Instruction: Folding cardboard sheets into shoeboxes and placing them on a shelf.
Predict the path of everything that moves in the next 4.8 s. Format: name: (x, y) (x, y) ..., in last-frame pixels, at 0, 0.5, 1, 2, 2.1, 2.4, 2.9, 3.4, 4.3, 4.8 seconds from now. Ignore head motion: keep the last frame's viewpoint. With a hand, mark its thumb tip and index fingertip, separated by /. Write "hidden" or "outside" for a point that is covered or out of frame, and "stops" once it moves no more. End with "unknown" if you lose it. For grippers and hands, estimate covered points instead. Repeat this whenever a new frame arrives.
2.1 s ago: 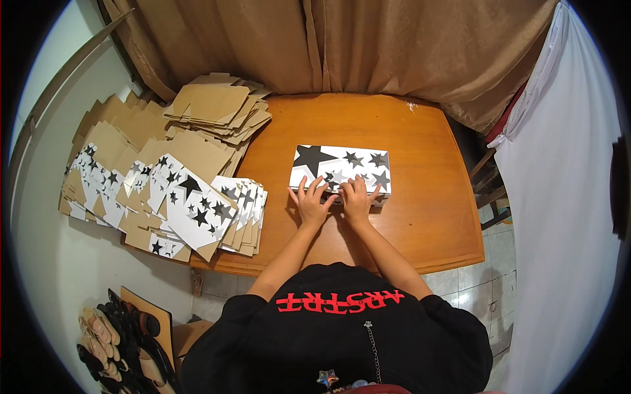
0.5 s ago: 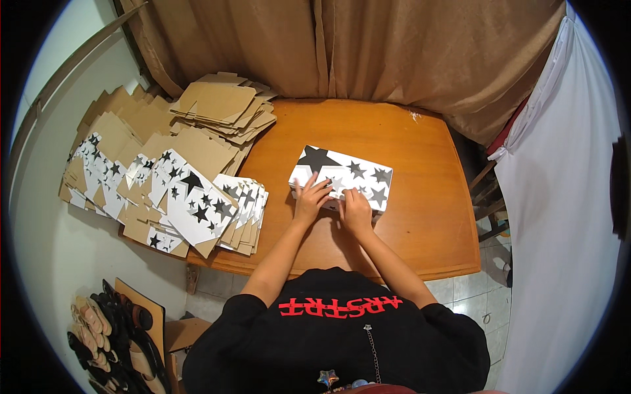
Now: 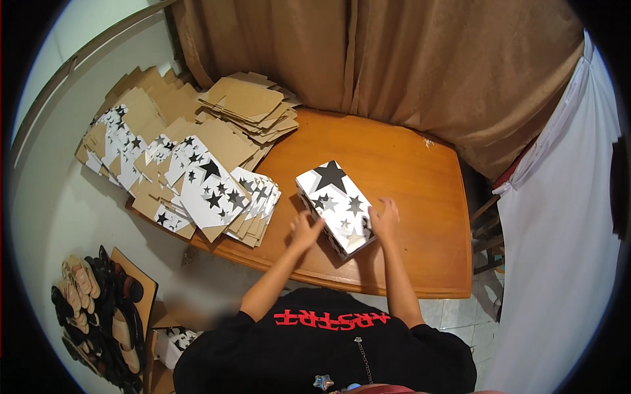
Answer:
white shoebox with black stars: (336, 208) (333, 226) (127, 343) hidden hidden hidden hidden hidden hidden hidden
left hand: (324, 222)/(308, 213) (322, 277)/(299, 242) (163, 390)/(135, 376) unknown
right hand: (373, 208)/(382, 200) (347, 277)/(355, 261) (188, 374)/(175, 341) unknown

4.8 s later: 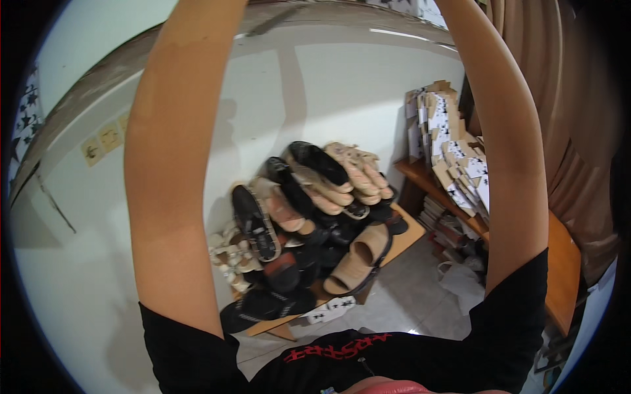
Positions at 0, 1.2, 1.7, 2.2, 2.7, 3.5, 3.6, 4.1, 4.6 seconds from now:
stack of star-patterned shoeboxes: (412, 9) (426, 9) (416, 3) outside outside hidden hidden hidden hidden

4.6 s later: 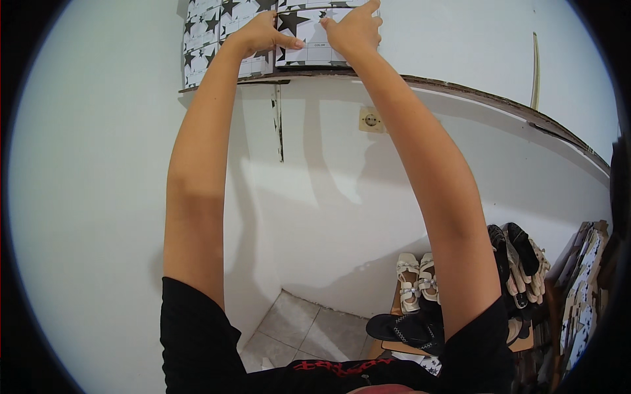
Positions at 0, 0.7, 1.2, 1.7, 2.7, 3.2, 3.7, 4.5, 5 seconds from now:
stack of star-patterned shoeboxes: (320, 32) (319, 29) (321, 33) (449, 43) hidden hidden hidden hidden hidden
left hand: (303, 52)/(289, 24) (302, 56)/(275, 20) (322, 27)/outside (573, 117)/(577, 90) unknown
right hand: (325, 25)/(379, 7) (318, 30)/(370, 11) (322, 33)/(370, 8) (529, 181)/(548, 144) unknown

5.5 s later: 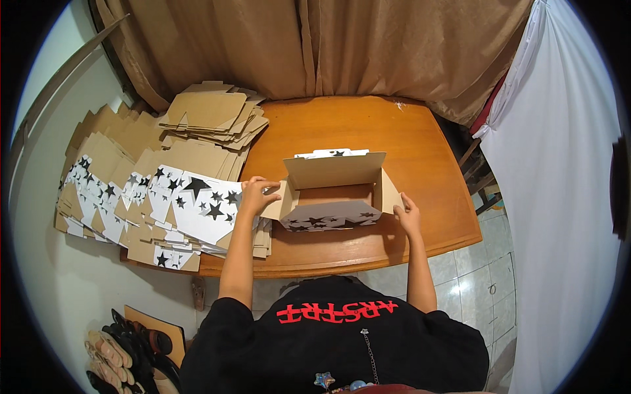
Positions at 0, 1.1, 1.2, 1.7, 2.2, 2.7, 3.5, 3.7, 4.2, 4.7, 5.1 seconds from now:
left hand: (279, 200)/(276, 185) (313, 232)/(288, 192) (308, 222)/(288, 190) (303, 216)/(286, 189) (319, 217)/(303, 187) unknown
right hand: (396, 206)/(402, 195) (381, 195)/(391, 178) (381, 195)/(392, 174) (377, 198)/(378, 174) (378, 205)/(370, 185) (411, 189)/(400, 193) (351, 201)/(372, 178) (349, 199)/(373, 178) stops

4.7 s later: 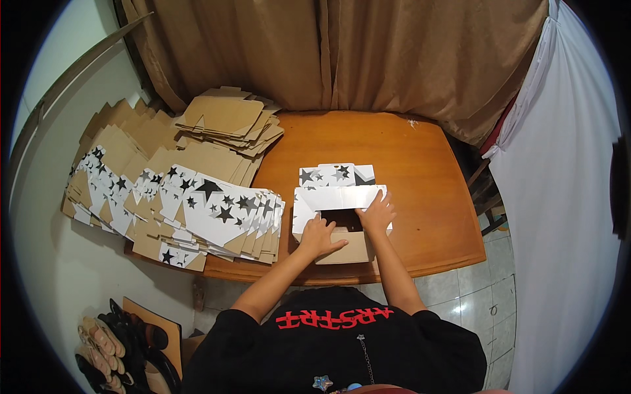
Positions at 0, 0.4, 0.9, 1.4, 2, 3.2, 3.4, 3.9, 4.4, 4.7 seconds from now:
foldable star-patterned cardboard shoebox: (341, 212) (341, 211) (341, 211) (341, 211) (339, 212) (326, 176) (329, 181) (332, 190) stops
left hand: (345, 243)/(332, 224) (320, 271)/(326, 235) (320, 213)/(312, 204) (315, 216)/(309, 207) (313, 242)/(295, 213) (289, 201)/(282, 190) (294, 211)/(285, 198) (301, 218)/(295, 206) (300, 213)/(291, 201) (300, 213)/(292, 199)
right hand: (359, 210)/(383, 192) (358, 208)/(383, 193) (368, 198)/(378, 193) (362, 211)/(377, 191) (356, 210)/(352, 189) (347, 197)/(371, 162) (365, 210)/(381, 189) (384, 197)/(377, 194) (377, 195)/(380, 188) (377, 193)/(380, 187)

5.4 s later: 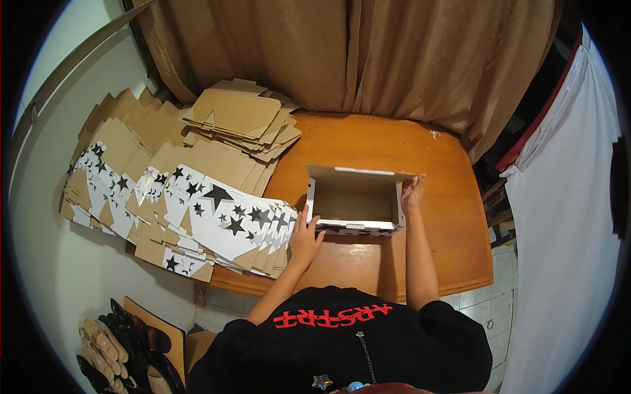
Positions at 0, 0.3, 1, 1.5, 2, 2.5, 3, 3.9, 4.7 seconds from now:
left hand: (324, 234)/(317, 218) (325, 240)/(315, 221) (344, 244)/(341, 226) (335, 246)/(343, 229) (331, 228)/(320, 212) (330, 212)/(319, 199) (330, 211)/(321, 202) (328, 208)/(320, 205) (338, 214)/(319, 202)
right hand: (420, 175)/(403, 174) (396, 213)/(395, 208) (366, 222)/(378, 206) (366, 221)/(378, 207) (365, 220)/(380, 210) (365, 219)/(380, 210) (368, 222)/(374, 210) (352, 224)/(364, 211) (352, 220)/(361, 212)

